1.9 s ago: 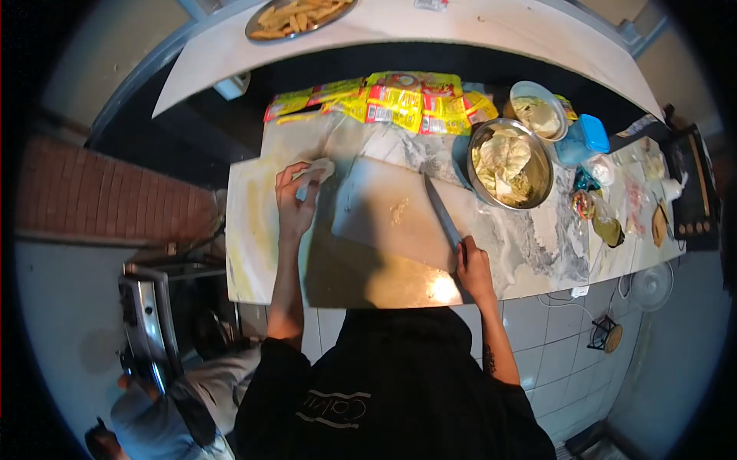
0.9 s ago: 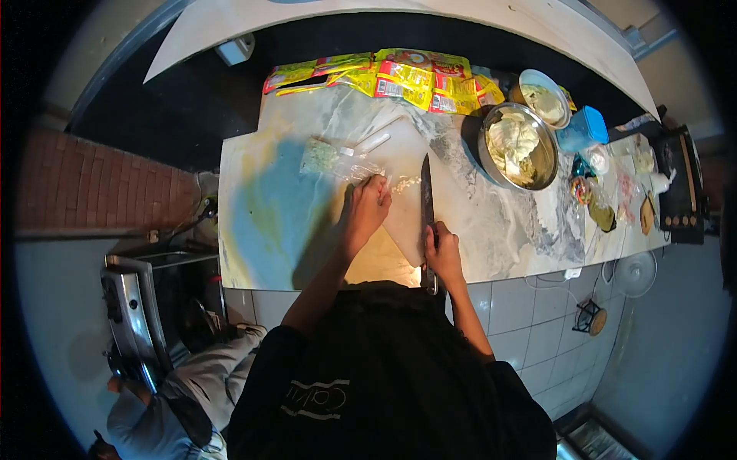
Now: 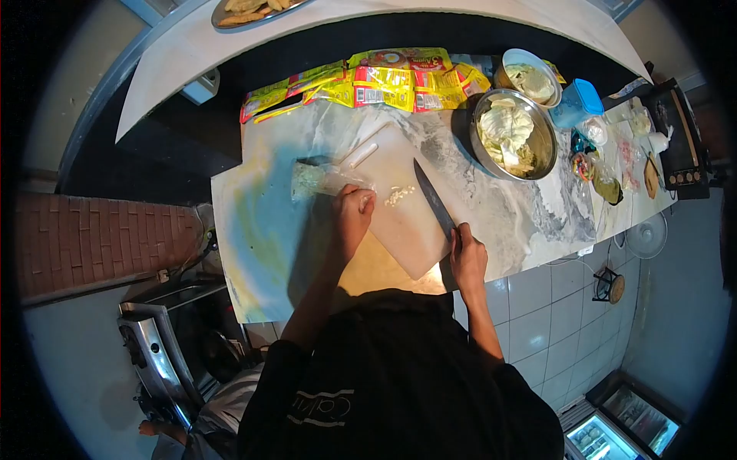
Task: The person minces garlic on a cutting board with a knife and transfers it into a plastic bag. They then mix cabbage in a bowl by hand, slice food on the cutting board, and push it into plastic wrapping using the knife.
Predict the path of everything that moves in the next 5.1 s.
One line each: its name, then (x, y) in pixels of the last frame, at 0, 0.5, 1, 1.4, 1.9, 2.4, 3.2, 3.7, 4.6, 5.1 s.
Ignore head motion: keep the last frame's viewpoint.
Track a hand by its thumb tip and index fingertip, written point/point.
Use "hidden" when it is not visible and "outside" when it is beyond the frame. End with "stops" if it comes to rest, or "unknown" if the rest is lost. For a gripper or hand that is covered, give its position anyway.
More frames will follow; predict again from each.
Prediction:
kitchen knife: (441, 212) (426, 223) (416, 232) (417, 230) (421, 228) (423, 229) (415, 210) (407, 198) (409, 199) (446, 186)
clear plastic bag: (326, 181) (329, 184) (330, 185) (328, 184) (326, 184) (326, 184) (320, 182) (316, 181) (307, 183) (290, 175)
minced garlic: (398, 195) (398, 195) (394, 200) (394, 197) (387, 198) (386, 206) (373, 198) (363, 196) hidden hidden
left hand: (371, 203)/(370, 191) (387, 212)/(380, 186) (393, 215)/(382, 186) (382, 205)/(382, 184) (376, 207)/(376, 181) (372, 212)/(372, 184) (359, 212)/(364, 182) (364, 207)/(364, 174) (359, 199)/(361, 190) (286, 166)/(286, 159)
right hand: (456, 233)/(461, 237) (442, 241)/(446, 244) (432, 249)/(436, 254) (434, 244)/(439, 252) (438, 240)/(442, 242) (442, 237)/(446, 236) (434, 209)/(446, 214) (409, 196)/(425, 189) (418, 216)/(430, 195) (468, 215)/(480, 201)

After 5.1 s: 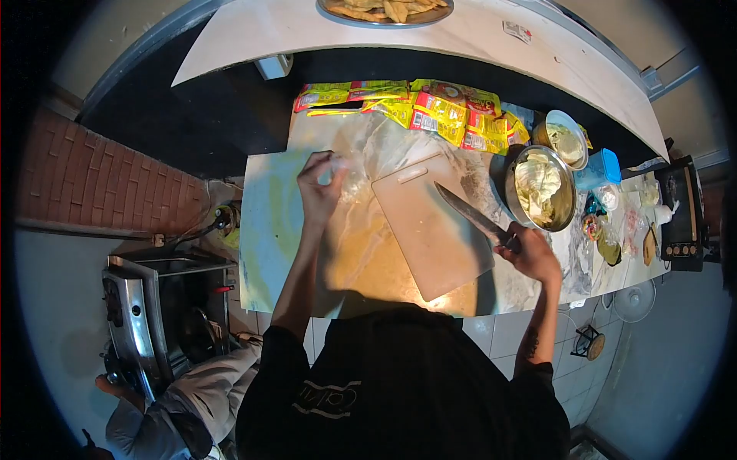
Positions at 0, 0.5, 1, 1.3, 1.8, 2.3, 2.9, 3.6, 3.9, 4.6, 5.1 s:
kitchen knife: (481, 222) (459, 224) (458, 215) (456, 211) (465, 229) stops
clear plastic bag: (346, 176) (330, 159) (329, 160) (311, 162) (343, 196) (340, 193) (342, 197) (342, 202) (353, 213) (361, 209) (382, 223)
left hand: (343, 167)/(346, 160) (323, 142)/(328, 136) (315, 143)/(314, 134) (292, 140)/(295, 135) (388, 217)/(389, 212) (378, 208)/(381, 199) (398, 246)/(389, 230) (356, 260)/(352, 245) (342, 217)/(347, 212) (369, 182)/(377, 174) (362, 186)/(366, 174)
right hand: (497, 251)/(509, 241) (465, 248)/(477, 242) (464, 237)/(477, 231) (467, 232)/(476, 222) (429, 231)/(435, 226) (421, 232)/(422, 223) (422, 230)/(422, 225) (404, 235)/(407, 237) (396, 214)/(400, 213) (383, 206)/(379, 197) (391, 212)/(396, 202)

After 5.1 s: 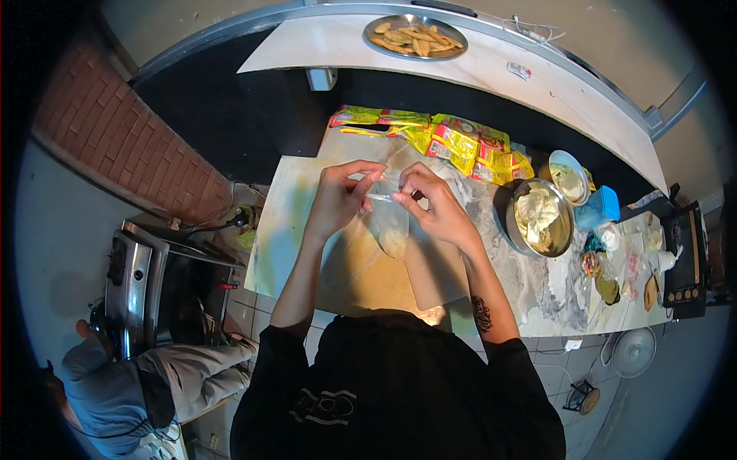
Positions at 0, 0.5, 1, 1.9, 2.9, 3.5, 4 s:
kitchen knife: (465, 247) (465, 247) (465, 247) (465, 247) (466, 244) (465, 238) (511, 256)
clear plastic bag: (389, 223) (362, 187) (408, 165) (408, 165) (398, 183) (375, 177) (383, 173)
left hand: (377, 175)/(382, 169) (336, 153)/(334, 136) (365, 199)/(374, 199) (498, 289)/(487, 296) (363, 187)/(374, 171) (379, 197)/(370, 179) (471, 258)/(470, 236)
right hand: (397, 199)/(402, 192) (379, 167)/(374, 161) (439, 204)/(439, 194) (474, 273)/(472, 288) (472, 277)/(482, 266) (467, 272)/(477, 264) (512, 291)/(518, 292)

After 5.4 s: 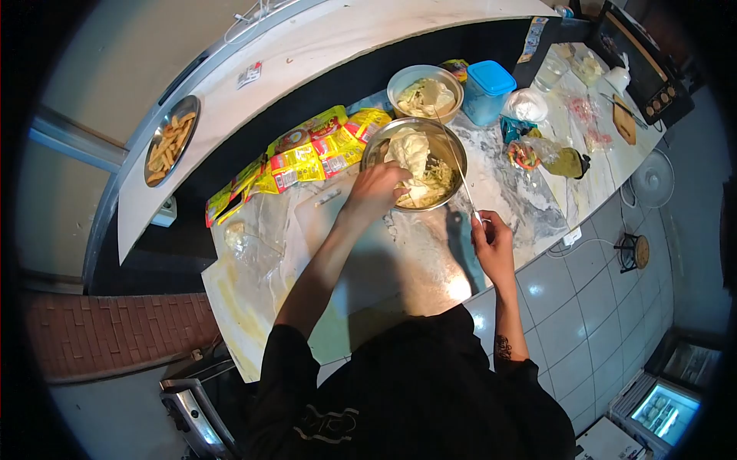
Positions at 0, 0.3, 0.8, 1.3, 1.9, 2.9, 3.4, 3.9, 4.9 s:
kitchen knife: (468, 193) (481, 199) (480, 199) (477, 204) (478, 193) (441, 201) (384, 247) (371, 255) (365, 253)
thin cabbage strip: hidden hidden hidden hidden (429, 168) (376, 174) (351, 243) stops
left hand: (404, 192)/(407, 177) (411, 193)/(415, 179) (412, 168)/(402, 161) (432, 189)/(434, 181) (432, 171)/(427, 166) (367, 174)/(364, 174) (350, 248)/(345, 250) (357, 254)/(353, 249) (358, 253)/(348, 237)
right hand: (473, 219)/(473, 220) (482, 223)/(483, 223) (482, 223)/(483, 224) (480, 223)/(481, 224) (482, 220)/(482, 223) (445, 235)/(445, 246) (400, 278)/(406, 274) (388, 284)/(393, 277) (385, 284)/(391, 275)

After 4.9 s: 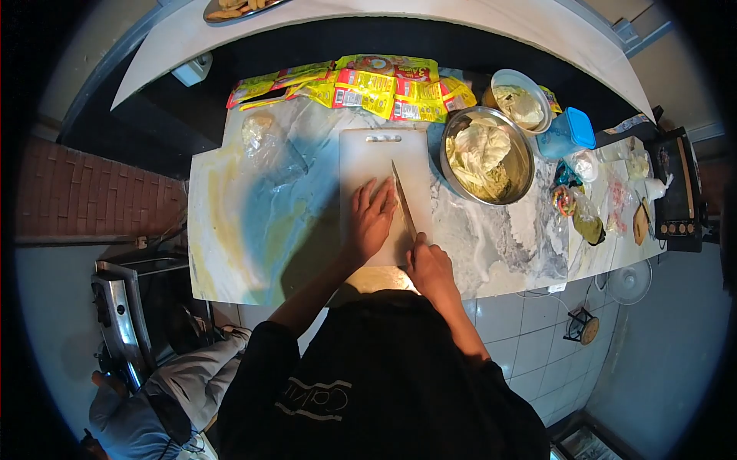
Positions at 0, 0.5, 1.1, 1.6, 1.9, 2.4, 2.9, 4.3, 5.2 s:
left hand: (395, 209)/(392, 188) (387, 209)/(385, 189) (388, 210)/(390, 192) (388, 195)/(388, 189) stops
right hand: (411, 253)/(420, 246) (410, 250)/(415, 244) (417, 260)/(422, 216) (414, 262)/(416, 218) (414, 261)/(416, 217) (412, 263)/(414, 218) (407, 262)/(413, 217) (406, 267)/(411, 214) (408, 268)/(409, 216)

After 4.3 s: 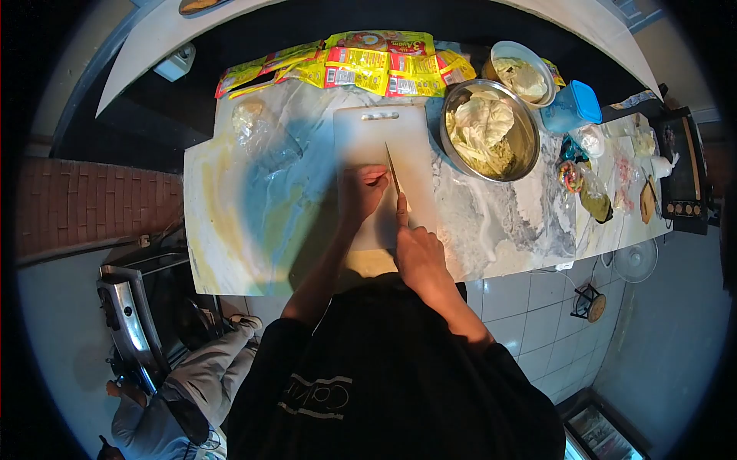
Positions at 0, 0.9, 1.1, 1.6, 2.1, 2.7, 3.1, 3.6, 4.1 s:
kitchen knife: (398, 191) (399, 192) (400, 194) (400, 192) (399, 196) (406, 199) (410, 199) (413, 201) (415, 210)
thin cabbage strip: (395, 178) (396, 178) (396, 179) (400, 179) (403, 185) stops
left hand: (387, 175)/(384, 170) (387, 170)/(383, 165) (388, 172)/(384, 167) (389, 172)/(387, 166) (378, 162)/(378, 153) (387, 151)/(397, 147) (382, 155)/(390, 153) (382, 161)/(390, 154) (383, 163)/(390, 158)
right hand: (409, 250)/(412, 194) (411, 251)/(410, 197) (417, 250)/(414, 197) (408, 245)/(405, 197) (401, 251)/(403, 205) (413, 256)/(414, 204) (424, 243)/(419, 206) (434, 245)/(428, 205) (439, 259)/(430, 218)

